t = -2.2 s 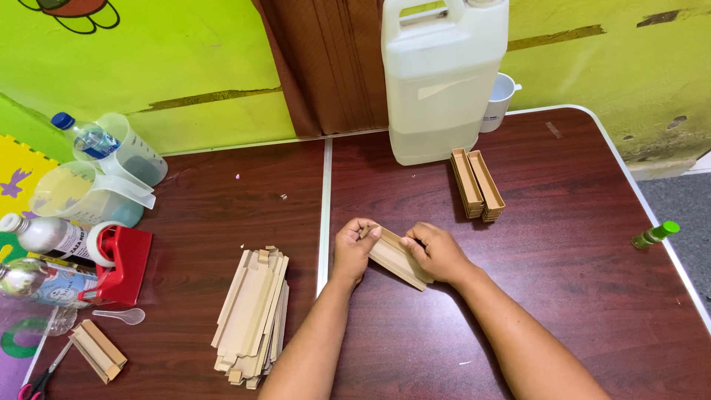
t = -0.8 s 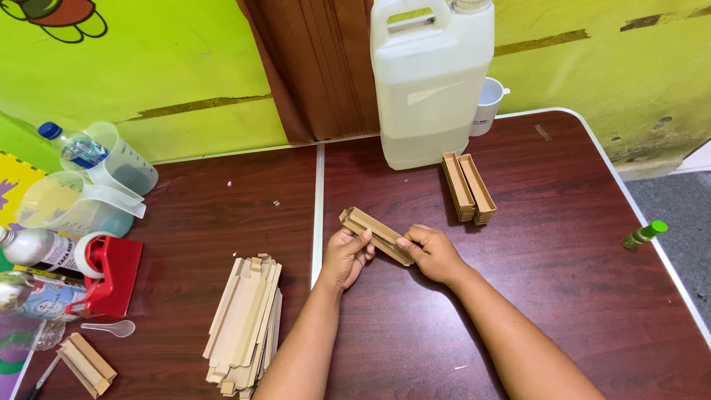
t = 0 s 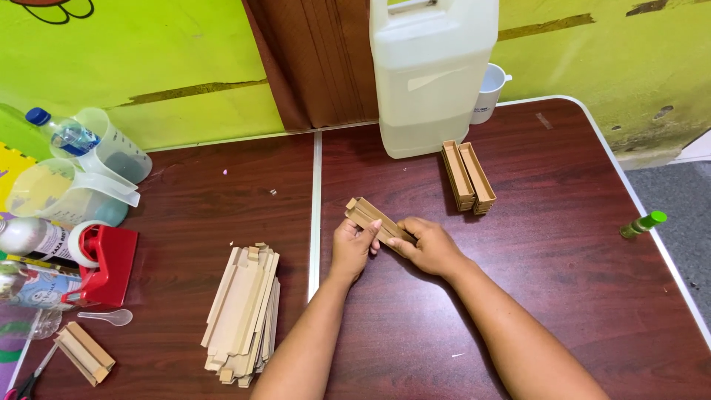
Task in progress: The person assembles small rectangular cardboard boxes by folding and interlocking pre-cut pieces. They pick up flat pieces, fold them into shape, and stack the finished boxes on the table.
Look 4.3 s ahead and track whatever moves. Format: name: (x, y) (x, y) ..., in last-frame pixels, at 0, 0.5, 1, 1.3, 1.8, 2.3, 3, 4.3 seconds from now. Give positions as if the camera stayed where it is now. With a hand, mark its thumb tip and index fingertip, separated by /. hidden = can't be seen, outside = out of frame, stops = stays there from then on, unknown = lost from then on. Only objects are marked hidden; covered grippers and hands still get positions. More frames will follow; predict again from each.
left hand: (382, 220)/(377, 226) (366, 218)/(364, 219) (364, 218)/(366, 216) (356, 215)/(364, 213) (373, 222)/(375, 213) (372, 221)/(373, 213) (357, 219)/(360, 207) (360, 220)/(358, 207)
right hand: (393, 241)/(396, 235) (390, 241)/(388, 230) stops

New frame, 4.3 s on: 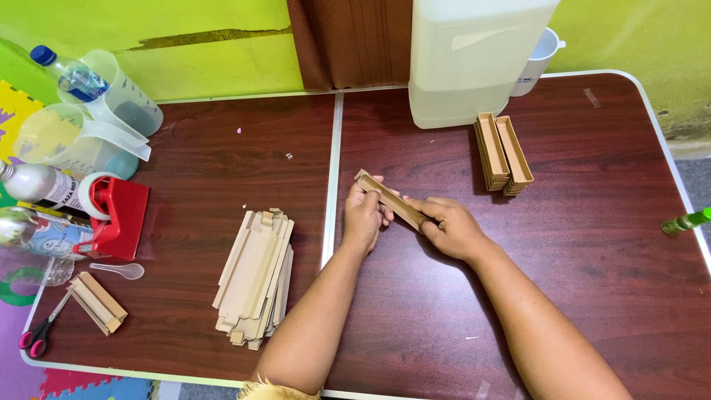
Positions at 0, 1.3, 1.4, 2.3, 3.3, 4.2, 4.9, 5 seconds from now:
small brown cardboard box piece: (392, 202) (392, 200) (392, 200) (382, 189) stops
left hand: (379, 192)/(377, 178) (393, 206)/(387, 181) (393, 205)/(387, 182) (363, 176)/(365, 183) (374, 181)/(369, 181) stops
right hand: (422, 223)/(407, 205) (410, 233)/(404, 203) (412, 234)/(405, 203) (424, 210)/(422, 201) (422, 210)/(421, 201) (425, 210)/(426, 196) (421, 205)/(421, 198) (421, 206)/(421, 199)

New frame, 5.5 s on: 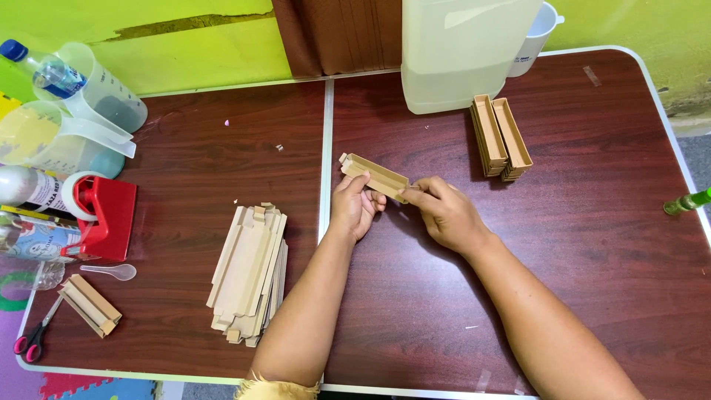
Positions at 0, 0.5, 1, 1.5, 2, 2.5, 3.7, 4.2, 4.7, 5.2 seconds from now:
small brown cardboard box piece: (375, 178) (379, 179) (378, 178) (375, 176) (373, 175) (403, 191) (396, 193) (395, 189) (393, 184) (405, 196)
left hand: (369, 174)/(367, 174) (369, 172)/(367, 172) (368, 172)/(366, 172) (364, 169)/(361, 169) (363, 168)/(359, 167) (398, 180)/(394, 178) (383, 179)/(382, 171) (385, 177)/(383, 166) (388, 173)/(397, 167) (395, 179)/(404, 175)
right hand: (419, 198)/(403, 195) (411, 207)/(408, 188) (419, 198)/(413, 197) (422, 193)/(421, 199) (422, 201)/(420, 203) (415, 196)/(412, 188) (404, 207)/(406, 198) (402, 212)/(403, 194) (407, 203)/(404, 188) (412, 202)/(415, 192)

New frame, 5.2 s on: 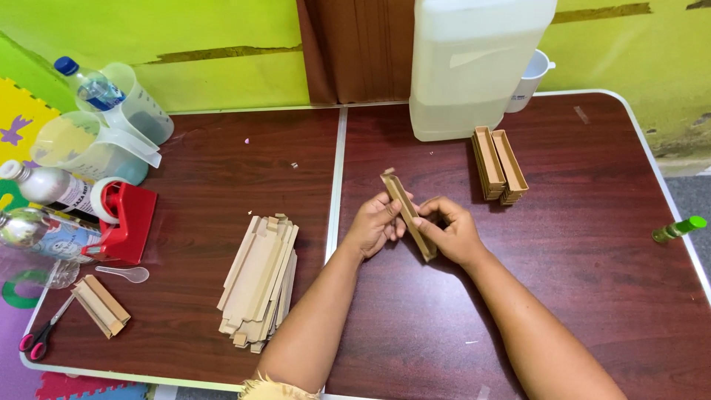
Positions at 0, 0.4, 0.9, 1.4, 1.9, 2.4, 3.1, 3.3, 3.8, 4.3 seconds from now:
small brown cardboard box piece: (409, 216) (419, 238) (415, 239) (413, 243) (410, 243) (412, 247) (413, 250) (412, 249) (402, 202) (406, 199)
left hand: (400, 199)/(409, 196) (420, 218)/(428, 219) (418, 216)/(427, 220) (417, 215)/(424, 220) (417, 215)/(424, 219) (421, 221)/(426, 224) (426, 228)/(430, 228) (427, 227)/(430, 228) (391, 195)/(384, 189) (404, 208)/(389, 198)
right hand: (415, 221)/(419, 212) (423, 214)/(425, 193) (422, 217)/(439, 177) (416, 220)/(426, 191) (419, 218)/(425, 197) (428, 208)/(429, 204) (429, 210)/(432, 212) (431, 210)/(433, 212) (440, 200)/(434, 192) (447, 195)/(454, 180)

